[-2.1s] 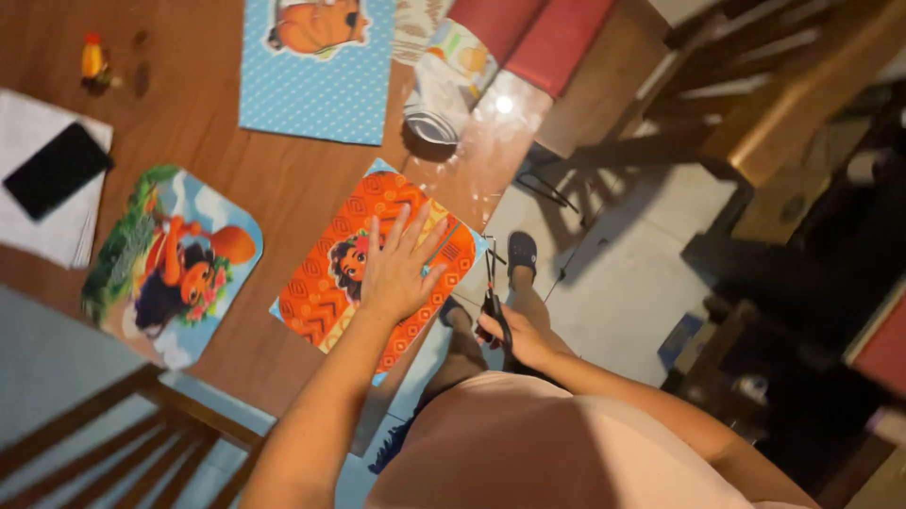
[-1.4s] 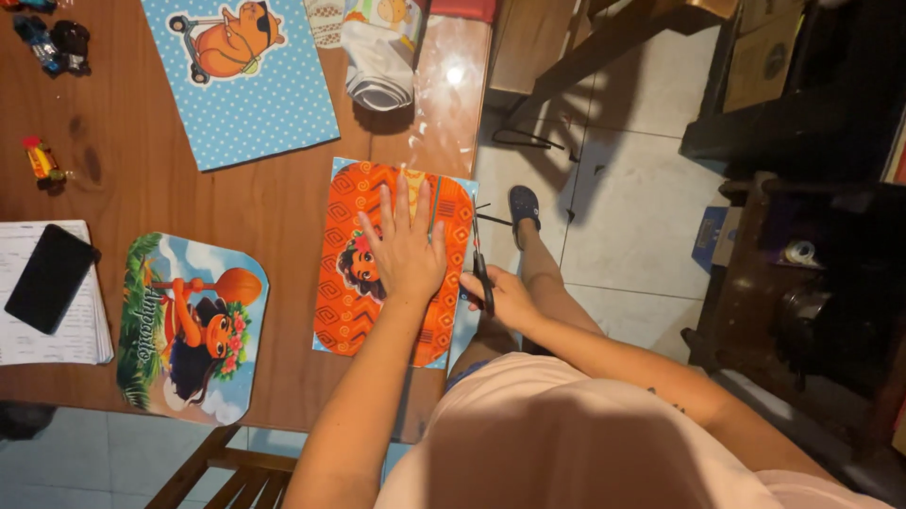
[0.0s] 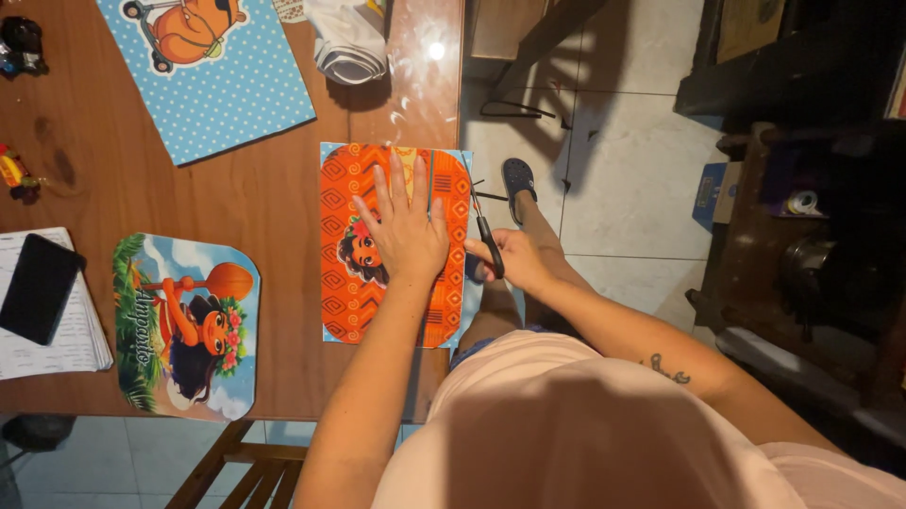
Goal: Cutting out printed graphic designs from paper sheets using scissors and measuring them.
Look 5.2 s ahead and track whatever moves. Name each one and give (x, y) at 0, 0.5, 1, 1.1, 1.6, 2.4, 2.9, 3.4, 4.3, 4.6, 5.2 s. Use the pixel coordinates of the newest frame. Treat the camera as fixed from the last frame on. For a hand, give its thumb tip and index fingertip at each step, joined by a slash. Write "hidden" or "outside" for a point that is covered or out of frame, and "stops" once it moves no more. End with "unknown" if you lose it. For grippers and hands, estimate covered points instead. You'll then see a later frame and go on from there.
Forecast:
black-handled scissors: (483, 225) (491, 217) (500, 217) (502, 221) (511, 221) (507, 221) (507, 221) (523, 223) (503, 244) (499, 240) (515, 235)
orange patterned Moana mat: (395, 246) (395, 243) (393, 238) (391, 238) (390, 234) (387, 231) (387, 231) (363, 237) (388, 254) stops
blue dotted "Santi M." mat: (452, 342) (442, 344) (424, 346) (422, 347) (408, 345) (398, 346) (394, 346) (362, 337) (303, 320) stops
left hand: (439, 199)/(420, 158) (443, 201)/(429, 161) (451, 206)/(444, 165) (451, 206)/(445, 165) (454, 213)/(454, 170) (458, 218)/(461, 176) (457, 220)/(462, 179) (438, 268)/(460, 234) (457, 227)/(446, 181) stops
right hand: (462, 244)/(482, 261) (476, 242)/(505, 258) (487, 244)/(511, 256) (493, 247)/(516, 259) (501, 248)/(525, 257) (497, 246)/(518, 255) (498, 248)/(520, 255) (516, 252)/(536, 262) (489, 266)/(503, 278) (485, 258)/(499, 272) (510, 264)/(531, 273)

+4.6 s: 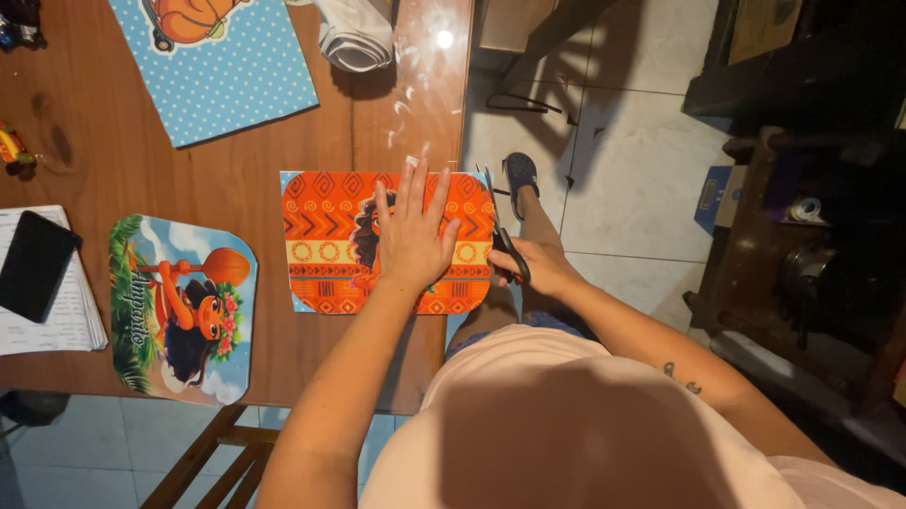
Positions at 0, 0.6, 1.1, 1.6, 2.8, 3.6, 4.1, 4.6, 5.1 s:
black-handled scissors: (500, 233) (517, 229) (517, 227) (525, 222) (518, 216) (544, 226) (521, 231) (486, 225) (484, 227)
blue dotted "Santi M." mat: (300, 305) (298, 301) (298, 297) (293, 285) (292, 280) (266, 201) (341, 143) (349, 142) (350, 142)
left hand: (460, 218)/(450, 170) (462, 218)/(455, 172) (464, 221)/(459, 174) (467, 227)/(466, 180) (469, 230)/(460, 176) (395, 195)/(353, 161) (445, 230)/(437, 176) (452, 228)/(445, 176) (453, 226)/(447, 175)
right hand: (485, 251)/(499, 265) (510, 258)/(531, 267) (512, 255)/(531, 260) (523, 253)/(546, 255) (514, 246)/(541, 247) (533, 254)/(547, 267) (503, 257)/(512, 267) (468, 241)/(474, 255) (467, 243)/(476, 260)

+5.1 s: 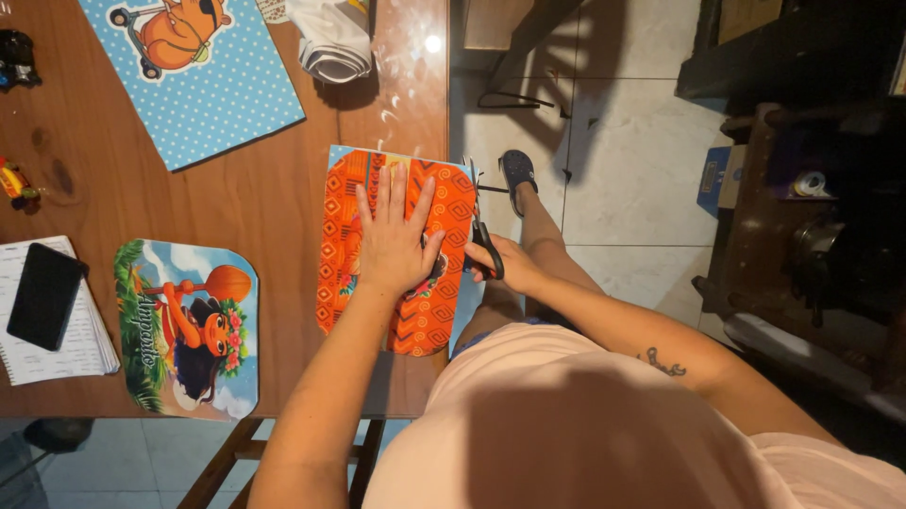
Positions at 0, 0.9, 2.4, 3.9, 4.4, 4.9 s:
black-handled scissors: (478, 226) (502, 225) (508, 214) (507, 231) (495, 236) (498, 231)
blue dotted "Santi M." mat: (337, 153) (341, 151) (361, 141) (465, 173) stops
left hand: (446, 228)/(435, 178) (448, 230)/(438, 179) (451, 241)/(452, 189) (447, 218)/(423, 170) (453, 221)/(434, 172) (453, 222)/(434, 173)
right hand: (462, 244)/(473, 260) (491, 250)/(516, 262) (502, 244)/(529, 246) (494, 254)/(506, 263) (479, 256)/(492, 266) (489, 255)/(507, 268)

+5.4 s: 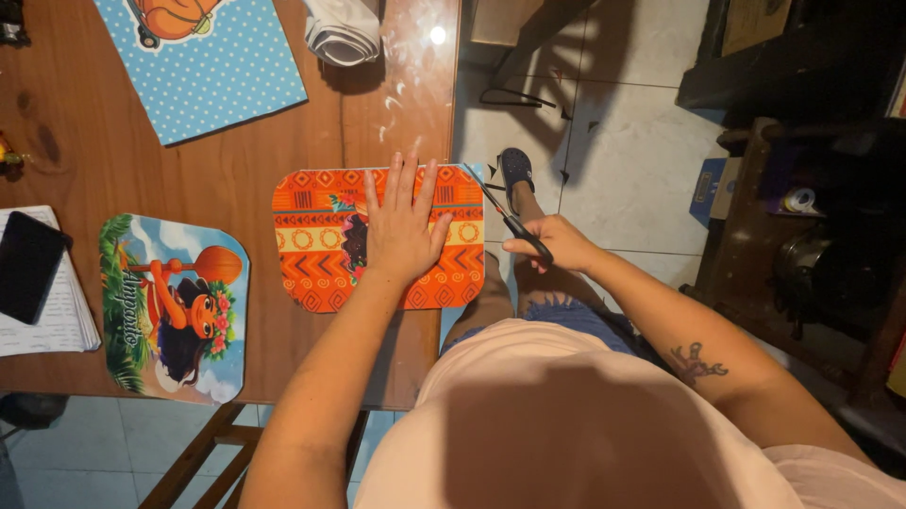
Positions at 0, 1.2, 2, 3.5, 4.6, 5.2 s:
black-handled scissors: (511, 222) (512, 207) (515, 217) (431, 189) (500, 226) (404, 137)
orange patterned Moana mat: (378, 239) (381, 237) (382, 227) (370, 227) (141, 317) (141, 317)
blue dotted "Santi M." mat: (476, 170) (485, 172) hidden hidden outside outside
blue dotted mat with capybara on scooter: (201, 52) (201, 52) (201, 52) (201, 52) (170, 18) (366, 269)
left hand: (452, 213)/(437, 162) (456, 217)/(445, 165) (461, 228)/(463, 175) (349, 256)/(319, 257) (184, 94)/(177, 102) (427, 278)/(423, 279)
right hand: (503, 248)/(527, 257) (507, 234)/(533, 234) (510, 245)/(537, 249) (446, 215)/(450, 192) (485, 252)/(492, 239) (426, 166)/(417, 148)

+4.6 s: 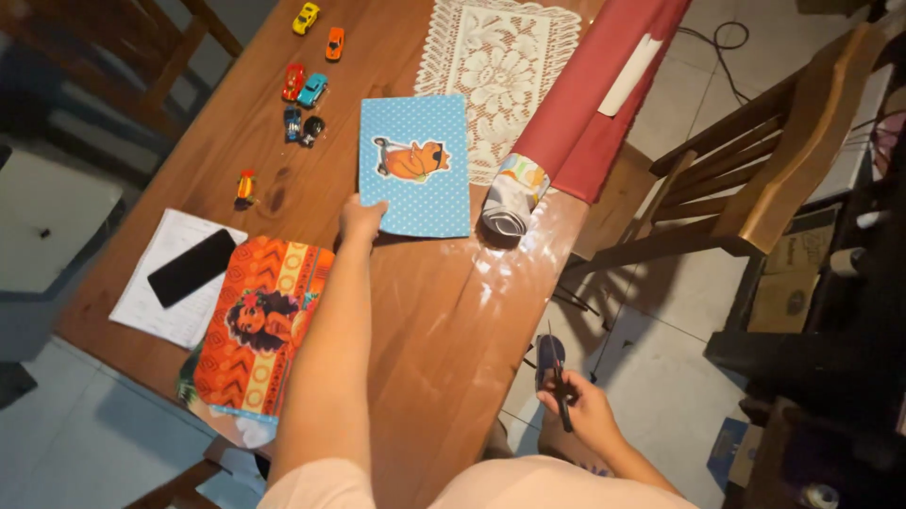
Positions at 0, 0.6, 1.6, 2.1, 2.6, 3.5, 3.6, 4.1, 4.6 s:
black-handled scissors: (558, 379) (506, 284) (538, 316) (517, 319) (510, 320) (526, 296) (522, 299) (472, 279) (503, 279)
orange patterned Moana mat: (265, 325) (265, 325) (342, 335) (347, 294) (251, 294) (234, 294) stops
blue dotted "Santi M." mat: (256, 428) (256, 428) (256, 428) (256, 428) (256, 428) (408, 375) (413, 375) (416, 368) (431, 368)
blue dotted mat with capybara on scooter: (413, 165) (447, 363) (348, 396) stops
left hand: (386, 202)/(374, 204) (485, 397)/(482, 396) (383, 364)/(365, 337) (294, 362)/(299, 334) (317, 321)/(300, 301) (439, 403)/(438, 378) (467, 409)/(453, 385) (368, 416)/(353, 417) (391, 415)/(386, 417)
right hand: (539, 396)/(548, 387) (513, 310)/(512, 295) (512, 337)/(525, 323) (500, 338)/(516, 321) (495, 343)/(509, 324) (500, 309)/(514, 303) (499, 309)/(515, 296) (490, 302)/(491, 280) (506, 300)/(512, 286)

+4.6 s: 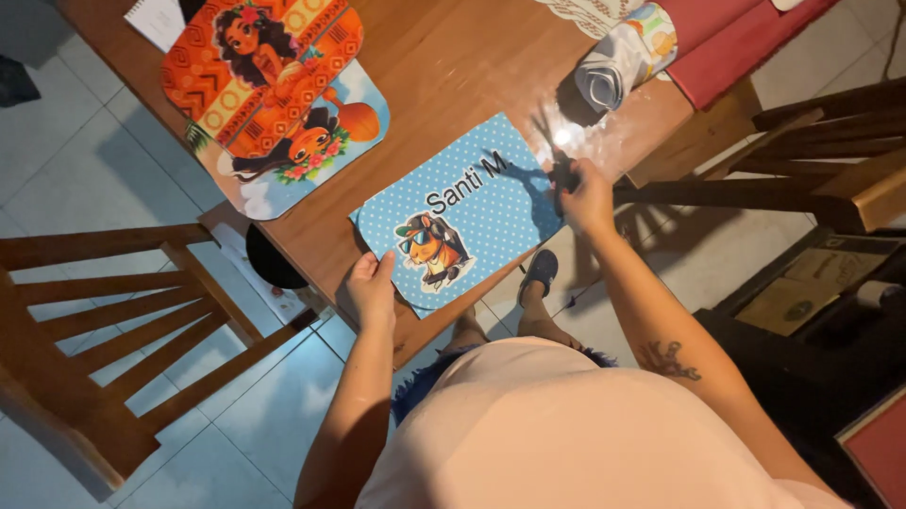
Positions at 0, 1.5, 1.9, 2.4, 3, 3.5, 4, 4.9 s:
black-handled scissors: (559, 161) (562, 225) (494, 281) (543, 194) (536, 153) (604, 267) (556, 267) (564, 261)
blue dotted "Santi M." mat: (457, 215) (459, 210) (462, 218) (462, 212) (462, 212) (466, 216) (493, 220) (495, 221)
blue dotted mat with capybara on scooter: (422, 311) (422, 311) (422, 311) (422, 311) (422, 311) (362, 214) (400, 225) (403, 227)
left hand: (393, 251)/(386, 251) (443, 238)/(428, 202) (429, 164)/(432, 151) (328, 212)/(334, 208) (349, 246)/(345, 243) (531, 229)/(551, 191) (559, 223)/(580, 188) (564, 222)/(582, 187)
right hand: (552, 186)/(565, 173) (536, 230)/(555, 220) (512, 271)/(518, 259) (550, 221)/(562, 191) (549, 186)/(555, 162) (576, 267)/(583, 271) (544, 260)/(530, 272) (549, 250)/(540, 274)

